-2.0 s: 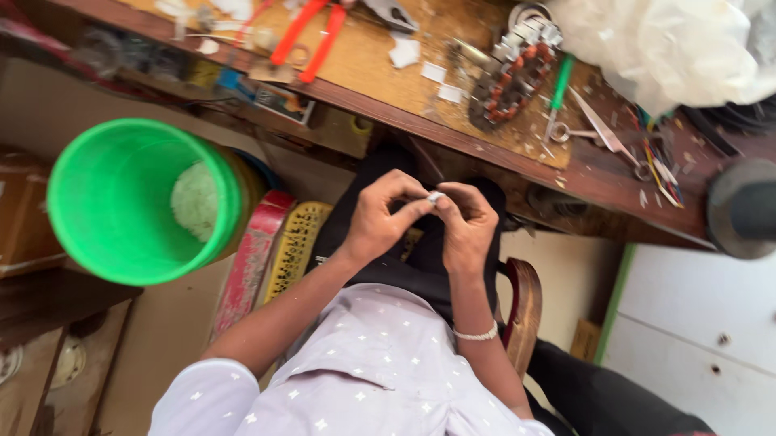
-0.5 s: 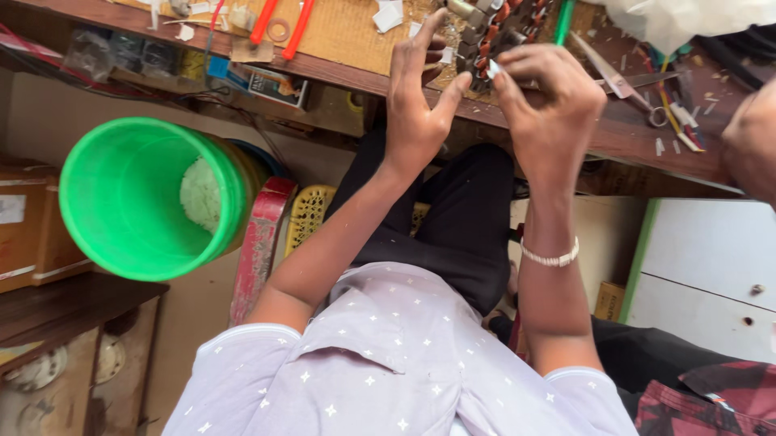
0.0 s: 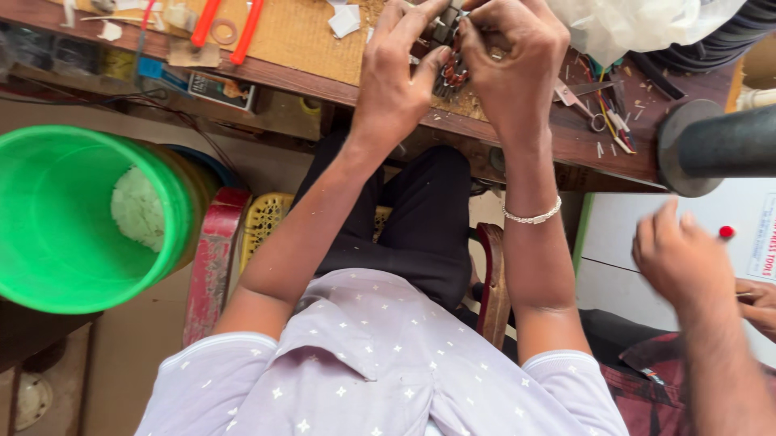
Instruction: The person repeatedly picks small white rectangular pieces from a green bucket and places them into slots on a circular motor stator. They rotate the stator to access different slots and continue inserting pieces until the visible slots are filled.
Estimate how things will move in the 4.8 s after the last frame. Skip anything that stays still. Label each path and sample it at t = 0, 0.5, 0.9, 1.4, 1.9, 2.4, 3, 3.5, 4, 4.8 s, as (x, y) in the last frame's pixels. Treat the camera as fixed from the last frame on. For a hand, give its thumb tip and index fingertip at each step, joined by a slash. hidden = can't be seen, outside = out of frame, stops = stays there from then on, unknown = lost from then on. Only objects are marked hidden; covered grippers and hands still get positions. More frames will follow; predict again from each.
round motor stator with copper windings: (451, 42) (442, 41) (458, 22) (466, 5) (460, 30) outside outside (482, 24) (484, 10) outside
left hand: (443, 50)/outside (448, 54)/(443, 7) (479, 23)/outside (466, 18)/outside (482, 31)/(446, 8) (469, 11)/outside (464, 54)/outside outside outside (397, 124)/(404, 48)
right hand: (467, 19)/(474, 17) (460, 30)/(468, 20) (469, 59)/(482, 24) (472, 59)/(480, 25) (489, 52)/(487, 29) (481, 48)/(476, 28) (455, 54)/(475, 16) (481, 66)/(515, 11) (501, 34)/(505, 12) (496, 36)/(494, 14)

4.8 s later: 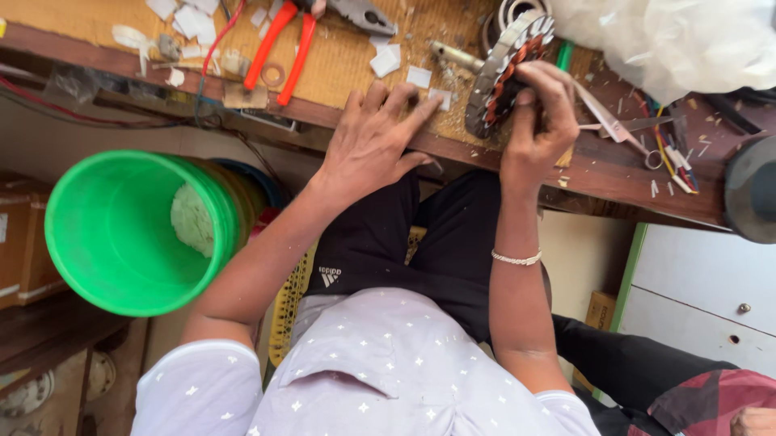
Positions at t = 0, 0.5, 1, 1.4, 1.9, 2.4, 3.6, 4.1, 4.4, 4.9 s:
round motor stator with copper windings: (507, 73) (564, 89) (564, 89) (564, 89) (564, 89) (485, 88) (462, 98) (500, 86) (515, 81) (506, 78)
small white insulation piece: (440, 99) (437, 163) (448, 215) (458, 210) (474, 201) (476, 87) (472, 88) (493, 73) hidden hidden
left hand: (426, 163)/(435, 97) (425, 162)/(424, 155) (443, 226)/(444, 190) (450, 256)/(428, 244) (473, 215)/(464, 202) (466, 116)/(460, 76) (470, 116)/(463, 67) (505, 81)/(469, 52) (492, 69)/(471, 67) (480, 81)/(463, 67)
right hand: (524, 87)/(522, 67) (535, 143)/(529, 133) (447, 215)/(447, 203) (433, 241)/(436, 231) (473, 208)/(474, 207) (485, 83)/(485, 87) (465, 102)/(481, 73) (521, 92)/(531, 70) (521, 96)/(553, 65) (521, 91)/(527, 71)

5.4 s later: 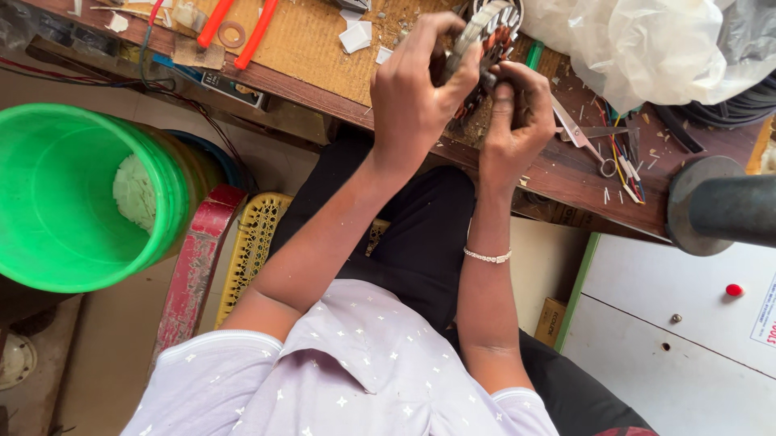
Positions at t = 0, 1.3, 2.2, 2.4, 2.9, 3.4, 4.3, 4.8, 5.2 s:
round motor stator with copper windings: (483, 51) (489, 66) (494, 60) (494, 60) (494, 60) (494, 60) (490, 51) (467, 64) (463, 70)
small white insulation piece: (384, 56) (384, 56) (388, 164) (393, 203) (399, 236) (408, 234) (484, 60) (477, 45) hidden
left hand: (478, 44)/(461, 31) (363, 43)/(350, 25) (381, 173)/(381, 163) (394, 206)/(395, 198) (404, 248)/(411, 234) (415, 234)/(394, 231) (478, 94)/(468, 39) (447, 89)/(460, 26) (455, 87)/(459, 42)
right hand: (503, 82)/(505, 65) (506, 74)/(522, 40) (442, 186)/(437, 174) (399, 205)/(400, 194) (409, 220)/(407, 221) (419, 241)/(418, 230) (493, 67)/(494, 67) (478, 54)/(483, 55) (480, 57)/(485, 56)

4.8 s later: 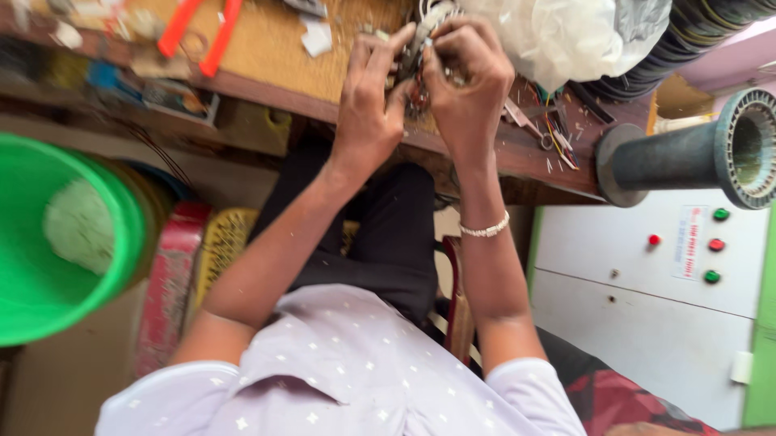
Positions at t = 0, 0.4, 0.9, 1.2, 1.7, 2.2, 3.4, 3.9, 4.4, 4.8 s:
round motor stator with copper windings: (421, 61) (417, 68) (420, 59) (431, 47) (429, 44) (420, 51) (402, 50) (408, 57) (413, 47) (406, 62)
small white insulation piece: (428, 42) hidden hidden hidden hidden (420, 27) (392, 59) hidden hidden hidden
left hand: (404, 86)/(411, 26) (411, 84)/(410, 41) (421, 77)/(419, 49) (435, 54)/(415, 43) (421, 37)/(405, 26) (408, 63)/(399, 11) (403, 68)/(388, 20) (395, 51)/(379, 23) (398, 48)/(380, 37) (391, 71)/(366, 48)
right hand: (430, 51)/(436, 51) (431, 54)/(437, 52) (432, 48)/(437, 46) (429, 78)/(436, 46) (432, 104)/(429, 86) (445, 71)/(443, 55) (418, 50)/(416, 48) (436, 70)/(431, 56) (433, 73)/(426, 64) (425, 84)/(421, 77)

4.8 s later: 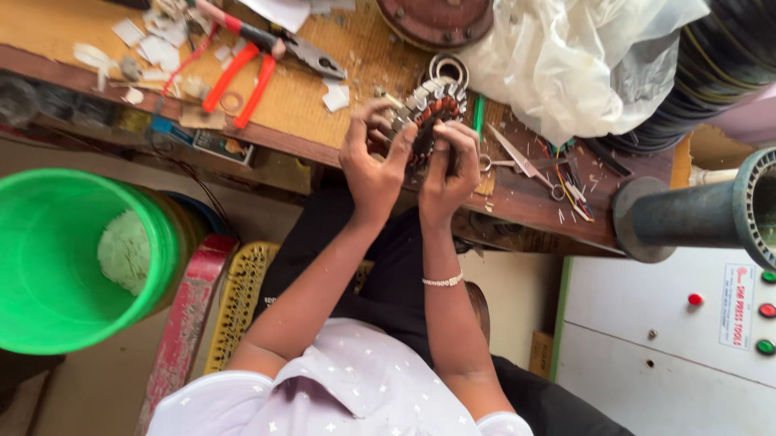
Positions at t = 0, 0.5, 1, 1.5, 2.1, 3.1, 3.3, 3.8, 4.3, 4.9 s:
round motor stator with copper windings: (427, 119) (438, 102) (436, 123) (446, 123) (456, 116) (440, 127) (439, 127) (439, 118) (446, 116) (449, 120)
left hand: (413, 126)/(393, 107) (423, 109)/(409, 98) (415, 121)/(420, 115) (425, 118)/(431, 89) (432, 98)/(436, 79) (429, 105)/(435, 86) (429, 105)/(433, 86) (426, 127)/(415, 87) (436, 138)/(401, 73) (440, 144)/(431, 93)
right hand: (443, 137)/(440, 131) (452, 128)/(449, 119) (458, 133)/(453, 117) (455, 130)/(450, 119) (450, 133)/(450, 111) unknown

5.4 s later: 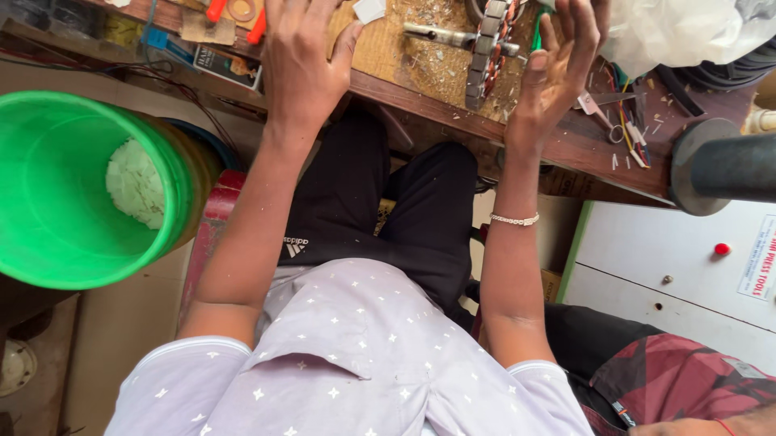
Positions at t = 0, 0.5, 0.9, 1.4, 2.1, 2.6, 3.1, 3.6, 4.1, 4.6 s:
round motor stator with copper windings: (491, 48) (491, 48) (491, 48) (491, 48) (491, 48) (491, 48) (491, 48) (470, 25) (464, 29) (474, 34)
small white insulation piece: hidden hidden hidden (430, 195) (444, 207) (453, 189) (484, 117) outside outside hidden
left hand: (358, 24)/(336, 1) outside (344, 5)/outside (437, 189)/(444, 147) (450, 223)/(474, 203) (459, 178)/(427, 187) (445, 112)/(445, 101) (465, 71)/outside (461, 70)/outside (464, 68)/outside
right hand: (539, 54)/(579, 5) (566, 50)/(558, 18) (577, 74)/(560, 71) (433, 191)/(428, 185) (439, 194)/(432, 189) (443, 192)/(457, 175) (482, 122)/(491, 126) outside (493, 2)/(500, 2) (492, 15)/(491, 0)

